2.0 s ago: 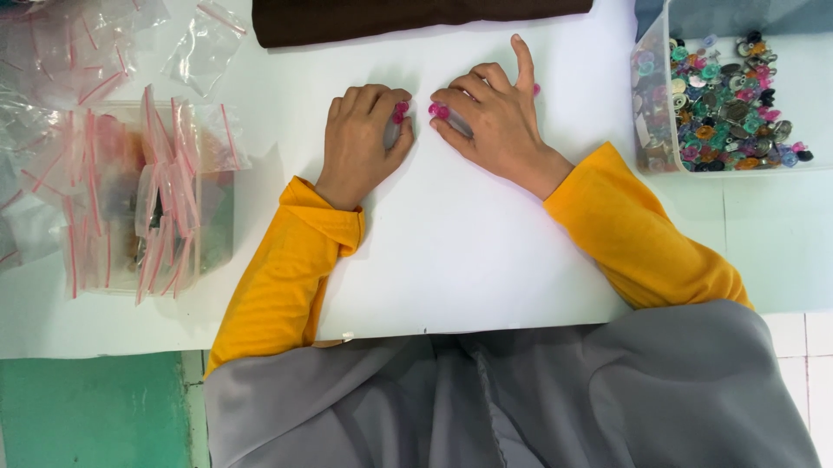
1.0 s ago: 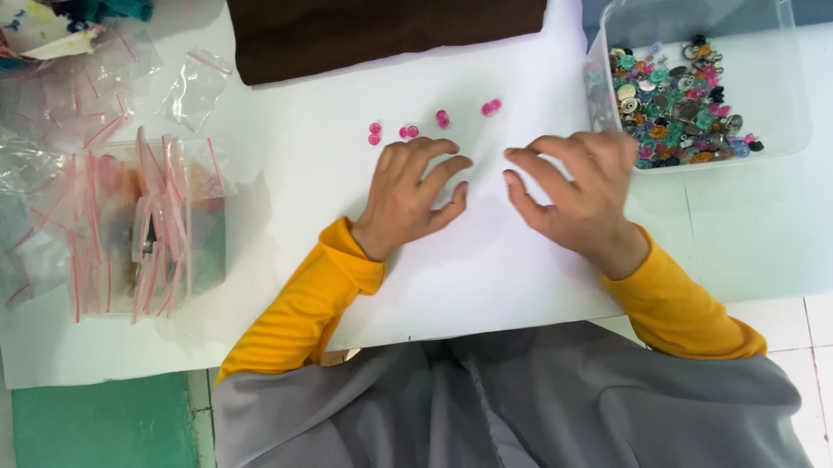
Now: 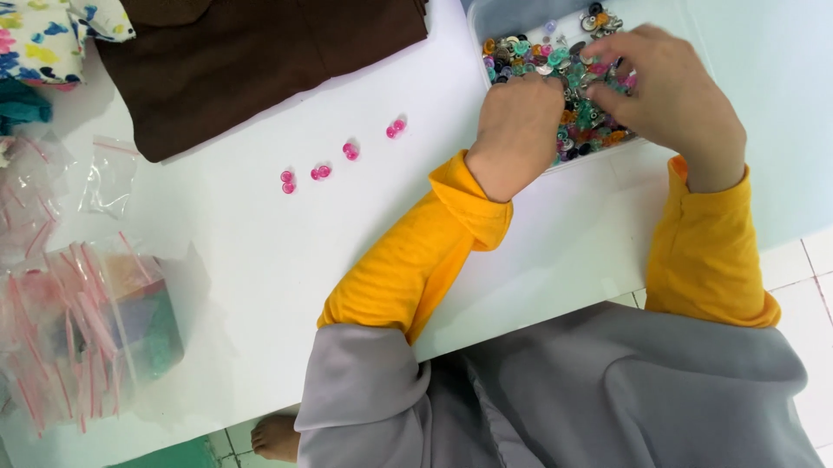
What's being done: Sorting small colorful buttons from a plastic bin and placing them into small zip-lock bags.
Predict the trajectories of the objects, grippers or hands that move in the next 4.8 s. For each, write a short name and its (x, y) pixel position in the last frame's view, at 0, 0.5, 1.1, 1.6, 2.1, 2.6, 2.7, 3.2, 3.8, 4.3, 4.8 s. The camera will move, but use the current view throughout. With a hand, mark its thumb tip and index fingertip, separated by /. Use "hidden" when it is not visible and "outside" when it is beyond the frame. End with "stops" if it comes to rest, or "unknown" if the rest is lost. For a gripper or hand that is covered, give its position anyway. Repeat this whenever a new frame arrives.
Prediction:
pink button: hidden (601, 65) (608, 58) (606, 55) (600, 75) (593, 61) (598, 42) (584, 56) (343, 199) (238, 199) (255, 195)
pink button: hidden hidden hidden hidden hidden hidden hidden hidden (316, 180) (238, 211) (258, 201)
left hand: (536, 129)/(549, 105) (533, 123)/(550, 98) (521, 112)/(546, 102) (537, 104)/(538, 90) (539, 114)/(547, 93) (535, 110)/(554, 97) (531, 108)/(556, 97) (557, 81)/(578, 43) (311, 190)/(295, 180) (226, 224)/(219, 210) (237, 217)/(233, 208)
right hand: (593, 92)/(584, 54) (599, 95)/(588, 53) (602, 71)/(594, 58) (613, 59)/(596, 54) (613, 77)/(600, 77) (598, 73)/(589, 57) (595, 53)/(595, 38) (578, 71)/(575, 51) (335, 201)/(324, 192) (233, 201)/(221, 202) (252, 195)/(235, 190)

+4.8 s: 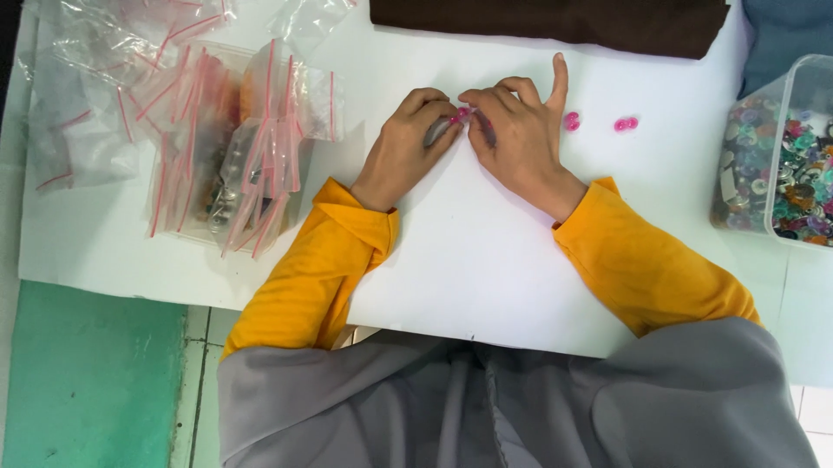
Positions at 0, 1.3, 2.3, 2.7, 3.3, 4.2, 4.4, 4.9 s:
small clear zip-lock bag: (312, 20) (312, 20) (403, 89) (510, 110) (503, 110) (488, 105) (488, 107) (486, 119)
left hand: (456, 126)/(457, 114) (316, 117)/(284, 83) (382, 129)/(382, 138) (473, 123)/(463, 146) (449, 98)/(452, 88) (432, 76)/(435, 62) (431, 84)/(446, 76) (512, 145)/(507, 87)
right hand: (474, 112)/(463, 98) (324, 101)/(307, 59) (405, 151)/(396, 115) (540, 125)/(587, 73) (547, 108)/(536, 111) (538, 101)/(530, 108) (538, 103)/(530, 109) (521, 110)/(517, 113)

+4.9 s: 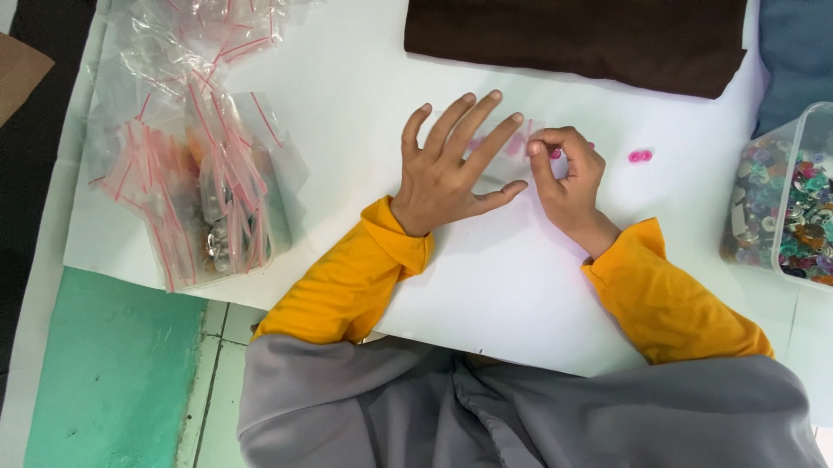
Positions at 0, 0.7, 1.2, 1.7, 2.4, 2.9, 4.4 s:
small clear zip-lock bag: (501, 147) (491, 152) (493, 150) (452, 116) (462, 130) (489, 158) (494, 178)
pair of pink buttons: (514, 144) (514, 144) (514, 144) hidden hidden hidden (543, 159)
pink button: (476, 144) hidden hidden (484, 143) (519, 142) (513, 153) hidden
left hand: (524, 173)/(521, 122) (522, 168)/(522, 116) (520, 165)/(510, 108) (484, 114)/(446, 60) (497, 147)/(478, 76) (515, 182)/(509, 117) (500, 161)/(529, 179)
right hand: (534, 141)/(530, 143) (526, 156)/(521, 151) (545, 161)/(534, 134) (484, 174)/(472, 140) (520, 144)/(519, 132) (515, 161)/(517, 148) (549, 165)/(570, 152)

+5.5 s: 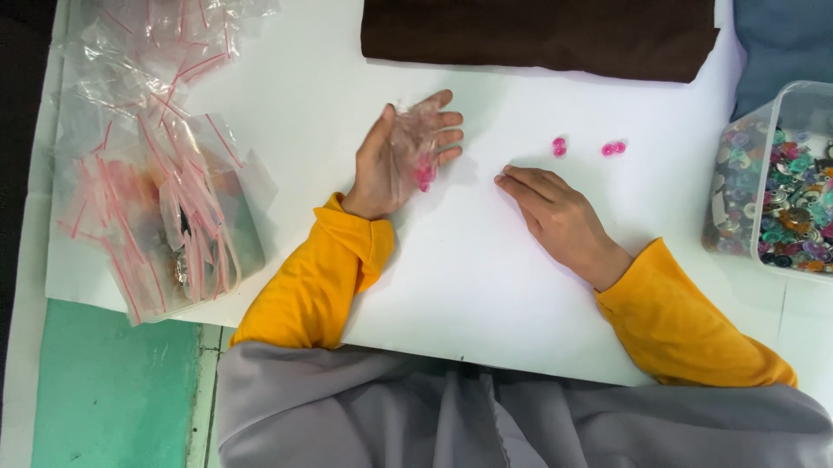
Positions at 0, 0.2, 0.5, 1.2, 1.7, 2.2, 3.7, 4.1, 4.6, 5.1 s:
small clear zip-lock bag: (416, 146) (464, 181) (492, 207) (476, 192) (424, 158) (446, 161) (482, 185) (486, 198) (444, 152) (486, 191)
pair of pink buttons: hidden (545, 167) (508, 197) hidden hidden hidden hidden hidden hidden hidden
pair of pink buttons: (560, 147) (560, 147) (560, 147) (560, 147) (560, 147) (560, 147) (543, 177) hidden hidden hidden
pair of pink buttons: (613, 148) (613, 148) (613, 148) (613, 148) (613, 148) (613, 148) (613, 148) (613, 148) (577, 167) (539, 187)
left hand: (386, 104)/(449, 94) (479, 194)/(494, 144) (513, 236)/(517, 171) (503, 218)/(488, 150) (400, 173)/(408, 112) (472, 191)/(432, 119) (504, 209)/(503, 155) (508, 219)/(506, 162) (470, 160)/(439, 110) (511, 211)/(504, 156)
right hand: (515, 189)/(496, 182) (543, 175)/(548, 160) (522, 207)/(529, 193) (531, 198)/(519, 168) (468, 247)/(449, 205) (495, 233)/(484, 217) (535, 191)/(540, 181) (523, 208)/(516, 182) (573, 157)/(548, 141) (533, 193)/(543, 178)

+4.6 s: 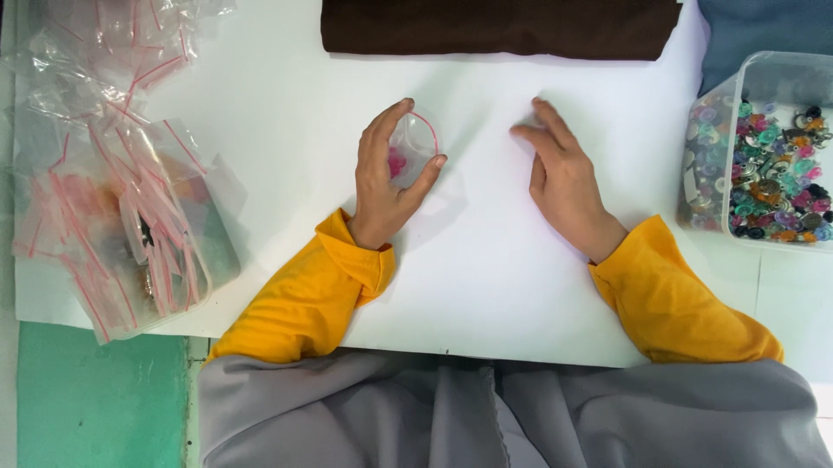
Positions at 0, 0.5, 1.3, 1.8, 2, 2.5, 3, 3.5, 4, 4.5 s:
small clear zip-lock bag: (411, 148) (458, 185) (465, 170) (492, 145) (494, 140) (496, 136) (493, 146) (477, 151) (480, 166) (483, 159)
pair of pink buttons: (546, 155) (511, 178) hidden hidden hidden hidden hidden hidden hidden hidden
left hand: (439, 155)/(403, 107) (485, 204)/(473, 149) (468, 195)/(465, 142) (472, 198)/(470, 151) (470, 196)/(476, 173) (472, 190)/(473, 166) (467, 187)/(471, 174) (472, 202)/(471, 182) (480, 212)/(475, 192) (480, 208)/(472, 193)
right hand: (543, 146)/(517, 131) (504, 185)/(513, 168) (509, 169)/(503, 170) (495, 172)/(490, 173) (497, 167)/(488, 171) (502, 168)/(491, 170) (503, 164)/(489, 168) (490, 177)/(486, 170) (481, 187)/(481, 184) (488, 183)/(492, 173)

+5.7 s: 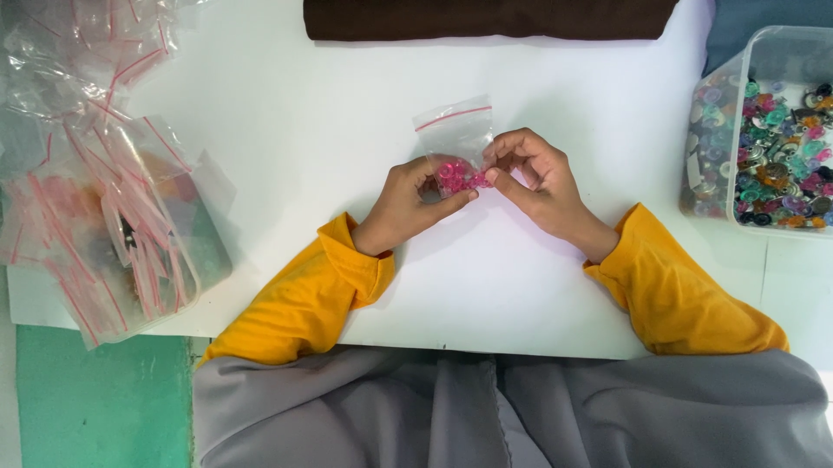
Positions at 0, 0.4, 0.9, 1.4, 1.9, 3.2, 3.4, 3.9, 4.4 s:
small clear zip-lock bag: (457, 146) (460, 151) (472, 149) (476, 155) (484, 153) (497, 144) (497, 143) (509, 156) (504, 166)
left hand: (474, 195)/(468, 174) (473, 200)/(468, 177) (473, 197)/(465, 182) (472, 197)/(465, 183) (473, 191)/(471, 160) (467, 178)/(466, 155) (467, 179)/(465, 156) (467, 179)/(470, 169) (471, 186)/(475, 174)
right hand: (489, 172)/(488, 156) (474, 185)/(474, 173) (479, 172)/(477, 179) (480, 181)/(484, 172) (486, 176)/(487, 162) (498, 165)/(495, 152) (496, 168)/(487, 155) (495, 170)/(487, 158) (486, 177)/(489, 161)

